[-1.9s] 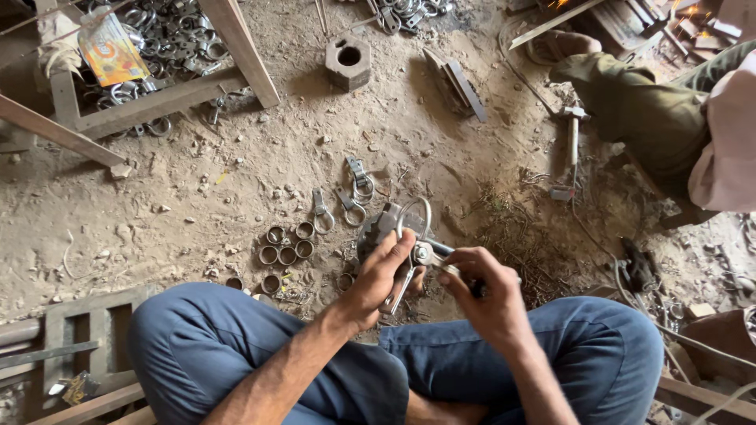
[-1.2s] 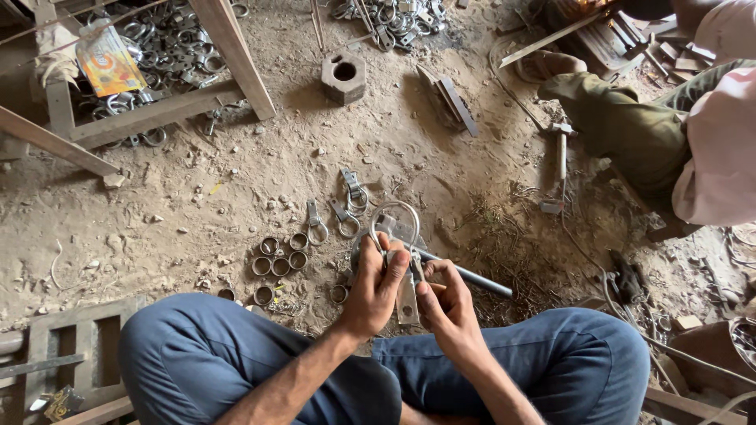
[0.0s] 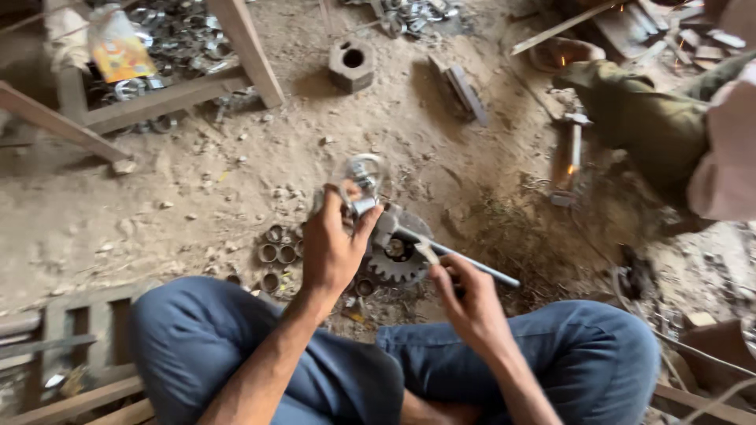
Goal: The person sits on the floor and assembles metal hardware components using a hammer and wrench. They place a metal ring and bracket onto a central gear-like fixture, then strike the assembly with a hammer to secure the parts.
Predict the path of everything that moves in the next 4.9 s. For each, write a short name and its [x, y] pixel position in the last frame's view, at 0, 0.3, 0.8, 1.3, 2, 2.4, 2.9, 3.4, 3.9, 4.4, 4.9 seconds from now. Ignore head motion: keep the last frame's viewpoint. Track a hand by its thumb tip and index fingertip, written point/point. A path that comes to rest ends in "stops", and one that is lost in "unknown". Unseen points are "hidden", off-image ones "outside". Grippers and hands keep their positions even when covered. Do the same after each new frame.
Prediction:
silver ring and bracket assembly: [360, 195] [343, 188] [338, 199] [321, 192] [350, 202] stops
small open-end wrench: [430, 256] [455, 243] [454, 240] [451, 239] [449, 235] [461, 236] [459, 251] [466, 231] [378, 206] [369, 255] [432, 304]
hammer with dark metal handle: [439, 248] [439, 248] [439, 248] [439, 248] [439, 248] [439, 248] [439, 248] [319, 263] [269, 153] [220, 137] [210, 108]
left hand: [374, 210]/[352, 196] [349, 197]/[334, 184] [337, 194]/[333, 186] [281, 186]/[308, 187] [287, 190]/[274, 173] [389, 232]/[386, 227] [441, 295]/[424, 286] [379, 248]/[377, 259] [267, 170]/[260, 172] [208, 163]/[210, 169] [203, 136]/[195, 139]
right hand: [433, 272]/[433, 276] [454, 260]/[452, 271] [454, 256]/[452, 266] [450, 256]/[450, 268] [452, 255]/[441, 254] [462, 257]/[453, 254] [457, 271]/[457, 269] [461, 247]/[455, 249] [390, 219]/[380, 208] [381, 269]/[385, 252] [449, 306]/[451, 296]

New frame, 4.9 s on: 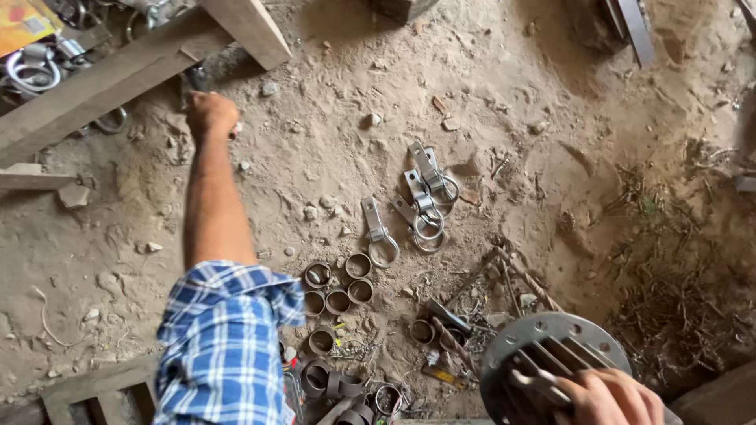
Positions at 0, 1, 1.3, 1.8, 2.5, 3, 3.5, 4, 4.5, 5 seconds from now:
silver ring and bracket assembly: [222, 63] [222, 63] [222, 63] [222, 63] [240, 71] [282, 123] [335, 213] [355, 219] [328, 202] [328, 202]
small open-end wrench: [541, 386] [575, 392] [546, 354] [504, 316] [576, 415] [527, 358] [500, 335] [565, 344] outside outside
hammer with dark metal handle: [198, 85] [214, 71] [233, 102] [268, 161] [237, 101] [273, 151] [331, 255] [340, 325] outside outside
left hand: [216, 101]/[208, 103] [220, 84]/[212, 92] [245, 133]/[220, 114] [280, 176]/[263, 172] [258, 129]/[236, 123] [286, 192]/[263, 173] [322, 278]/[310, 265] [323, 316]/[306, 321] outside outside
right hand: [568, 398]/[572, 382] [597, 388]/[599, 388] [563, 380]/[570, 355] [528, 350]/[536, 331] [596, 403]/[595, 397] [547, 396]/[550, 370] [519, 368]/[526, 357] [562, 367]/[558, 364] outside outside

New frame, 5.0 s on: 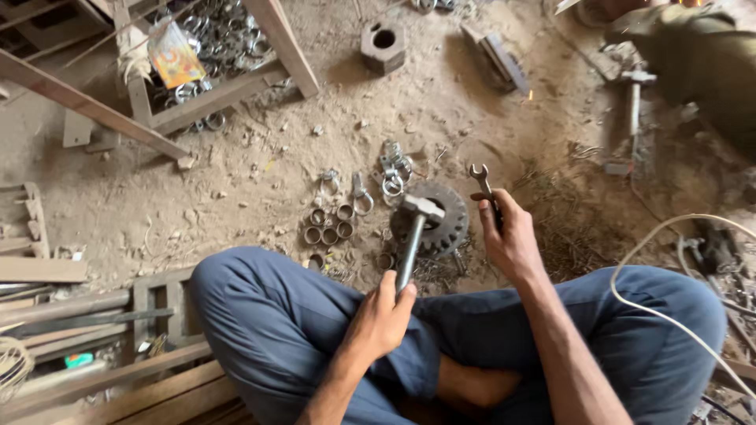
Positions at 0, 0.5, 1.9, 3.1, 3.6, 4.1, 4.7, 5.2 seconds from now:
silver ring and bracket assembly: [330, 183] [330, 183] [330, 183] [330, 183] [331, 196] [334, 127] [279, 155] [342, 182]
small open-end wrench: [486, 190] [442, 216] [460, 191] [450, 213] [456, 203] [489, 187] [527, 184] [533, 182]
hammer with dark metal handle: [412, 244] [417, 246] [423, 258] [447, 273] stops
left hand: [413, 282]/[402, 284] [416, 291]/[398, 261] [433, 306]/[417, 245] [338, 214]/[336, 204] [318, 190]/[318, 186] [324, 117]/[336, 134] [271, 154]/[260, 143] [318, 176]/[309, 161]
right hand: [482, 202]/[477, 197] [439, 233]/[438, 205] [456, 198]/[454, 188] [443, 232]/[445, 204] [451, 220]/[452, 197] [479, 190]/[479, 196] [511, 189]/[505, 193] [518, 187]/[515, 189]

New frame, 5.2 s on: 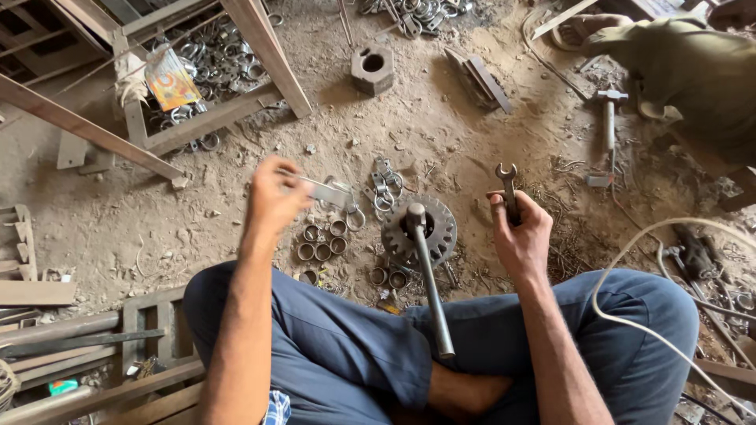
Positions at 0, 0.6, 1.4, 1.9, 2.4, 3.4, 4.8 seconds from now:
silver ring and bracket assembly: [327, 192] [369, 204] [421, 230] [424, 218] [426, 212] [430, 215] [428, 223]
small open-end wrench: [509, 192] [500, 194] [456, 220] [460, 211] [470, 208] [478, 197] [465, 204]
left hand: [304, 187]/[295, 172] [346, 190]/[340, 181] [407, 208]/[398, 203] [437, 231]/[412, 185] [434, 217]/[429, 193] [432, 218]/[415, 183] [431, 224]/[421, 191]
right hand: [495, 197]/[493, 199] [489, 199]/[488, 206] [437, 233]/[439, 219] [443, 224]/[442, 220] [450, 219]/[450, 219] [457, 214]/[454, 213] [443, 233]/[444, 221]

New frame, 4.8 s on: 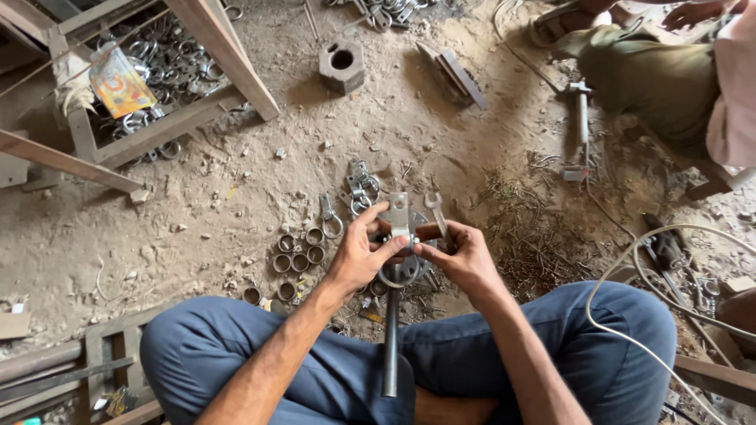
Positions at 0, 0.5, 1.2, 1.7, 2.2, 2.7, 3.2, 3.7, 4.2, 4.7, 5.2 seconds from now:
silver ring and bracket assembly: [400, 238] [403, 236] [406, 232] [407, 233] [402, 222] [398, 220] [399, 215] [378, 199] [372, 200] [405, 222] [416, 225]
small open-end wrench: [438, 217] [442, 217] [450, 210] [456, 207] [444, 219] [440, 213] [445, 212] [432, 221] [439, 219] stops
left hand: [404, 240]/[392, 203] [407, 239]/[390, 202] [397, 235]/[395, 204] [397, 232]/[399, 210] [390, 226]/[390, 201] [396, 233]/[392, 198] [397, 231]/[392, 199] [382, 219]/[371, 189] [383, 222]/[371, 190] [407, 241]/[402, 208] [395, 232]/[398, 221]
right hand: [416, 249]/[418, 234] [419, 240]/[419, 234] [422, 238]/[424, 224] [428, 233]/[428, 221] [426, 234]/[423, 223] [423, 235]/[417, 220] [432, 224]/[425, 228] [423, 240]/[429, 231] [420, 229]/[427, 231] [415, 242]/[415, 216] [417, 236]/[414, 226]

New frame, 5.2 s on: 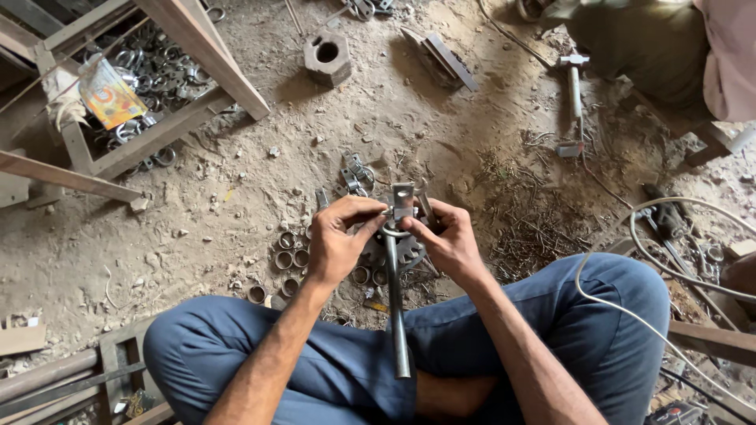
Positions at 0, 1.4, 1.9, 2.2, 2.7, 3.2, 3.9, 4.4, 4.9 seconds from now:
silver ring and bracket assembly: [403, 210] [454, 177] [452, 176] [450, 176] [452, 177] [452, 175] [450, 173] [454, 169] [448, 174]
small open-end wrench: [426, 208] [477, 185] [476, 182] [475, 183] [477, 183] [476, 182] [474, 181] [477, 180] [471, 188]
small metal bolt: [389, 213] [366, 218] [352, 212] [360, 215] [359, 215] [357, 212] hidden hidden hidden
left hand: [383, 218]/[384, 208] [362, 221]/[363, 213] [348, 212]/[351, 203] [366, 221]/[364, 199] [339, 218]/[353, 193] [356, 211]/[349, 194] [362, 217]/[341, 190] [356, 208]/[340, 190] [354, 206]/[348, 204]
right hand: [405, 221]/[403, 212] [452, 188]/[448, 184] [450, 188]/[448, 179] [450, 188]/[448, 180] [450, 188]/[448, 180] [450, 187]/[449, 178] [447, 187]/[448, 177] [451, 183]/[450, 173] [448, 185]/[447, 179]

